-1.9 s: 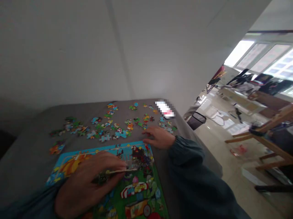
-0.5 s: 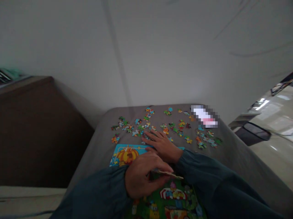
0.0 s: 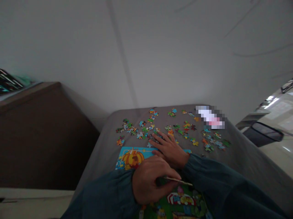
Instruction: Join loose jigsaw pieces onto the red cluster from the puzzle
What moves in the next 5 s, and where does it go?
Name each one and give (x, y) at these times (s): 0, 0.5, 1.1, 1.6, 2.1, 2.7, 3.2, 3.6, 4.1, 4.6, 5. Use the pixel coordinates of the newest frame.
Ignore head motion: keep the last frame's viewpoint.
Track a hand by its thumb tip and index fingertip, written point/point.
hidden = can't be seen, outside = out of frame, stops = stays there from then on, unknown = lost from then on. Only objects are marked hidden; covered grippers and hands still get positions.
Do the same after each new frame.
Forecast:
red jigsaw cluster: (174, 181) (174, 181) (167, 166) (166, 166) (168, 167) (165, 163) (149, 137) (150, 138) (152, 141) (153, 141) (151, 139)
dark green and red jigsaw piece: hidden hidden hidden (180, 130) (180, 130) (182, 133) (168, 150) (160, 158) (159, 161) (163, 152) (161, 158)
left hand: (178, 181)/(182, 182) (178, 181)/(183, 183) (169, 167)/(172, 165) (168, 164)/(173, 165) (171, 166)/(175, 166) (172, 164)/(171, 160) (154, 136)/(147, 131) (151, 136)/(146, 130) (156, 139)/(149, 133) (157, 143)/(151, 137) (157, 138)/(147, 133)
right hand: (154, 151)/(149, 142) (157, 150)/(153, 139) (172, 137)/(168, 131) (185, 135)/(182, 133) (187, 134)/(181, 127) (179, 134)/(177, 130) (164, 156)/(167, 151) (157, 164)/(160, 162) (158, 164)/(161, 159) (163, 155)/(162, 155) (156, 162)/(162, 159)

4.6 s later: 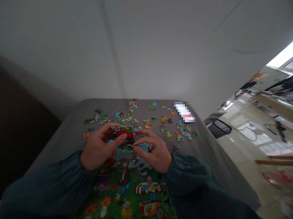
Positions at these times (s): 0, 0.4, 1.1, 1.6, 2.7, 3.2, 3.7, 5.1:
red jigsaw cluster: (124, 134) (122, 131) (127, 136) (128, 138) (127, 141) (131, 144) (133, 147) (130, 146)
dark green and red jigsaw piece: (133, 145) (131, 151) (134, 147) (135, 149) (134, 149) (138, 150) (140, 154) hidden
left hand: (128, 135)/(123, 130) (127, 130)/(119, 125) (131, 136)/(123, 130) (132, 138)/(123, 132) (131, 139)/(123, 132) (136, 143)/(130, 137) (137, 147)/(132, 140) (140, 152)/(136, 140)
right hand: (134, 148)/(133, 148) (125, 156)/(133, 153) (129, 154)/(129, 154) (130, 154)/(127, 152) (164, 128)/(166, 125) (154, 127)/(153, 120) (154, 125)/(152, 119) (132, 152)/(129, 148)

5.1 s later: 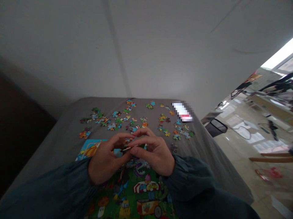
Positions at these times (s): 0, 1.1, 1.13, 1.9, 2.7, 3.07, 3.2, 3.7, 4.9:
red jigsaw cluster: (127, 146) (131, 140) (131, 140) (138, 133) (137, 135) (138, 134) (138, 134) (137, 135) (137, 138)
green jigsaw piece: hidden hidden hidden (117, 128) (127, 134) (128, 136) (128, 137) (125, 138) (127, 139)
left hand: (138, 151)/(134, 140) (135, 145)/(130, 134) (135, 145)/(130, 134) (116, 127)/(126, 128) (128, 133)/(125, 146) (132, 139)/(123, 151) (133, 141)/(128, 147) (131, 141)/(129, 141) (131, 142)/(131, 141)
right hand: (129, 151)/(126, 147) (135, 143)/(133, 144) (135, 142)/(133, 144) (144, 133)/(143, 139) (141, 134)/(142, 140) (142, 133)/(142, 138) (142, 133)/(142, 139) (142, 133)/(141, 137) (141, 137)/(142, 142)

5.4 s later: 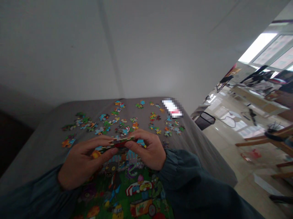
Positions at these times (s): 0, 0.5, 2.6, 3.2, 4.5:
red jigsaw cluster: (121, 143) (118, 147) (138, 132) (159, 116) (155, 117)
green jigsaw piece: (105, 148) (104, 150) (122, 135) (147, 114) (144, 116)
right hand: (125, 144)/(127, 147) (122, 149)/(123, 150) (141, 133)/(143, 133) (161, 114)/(162, 117) (159, 116)/(159, 118)

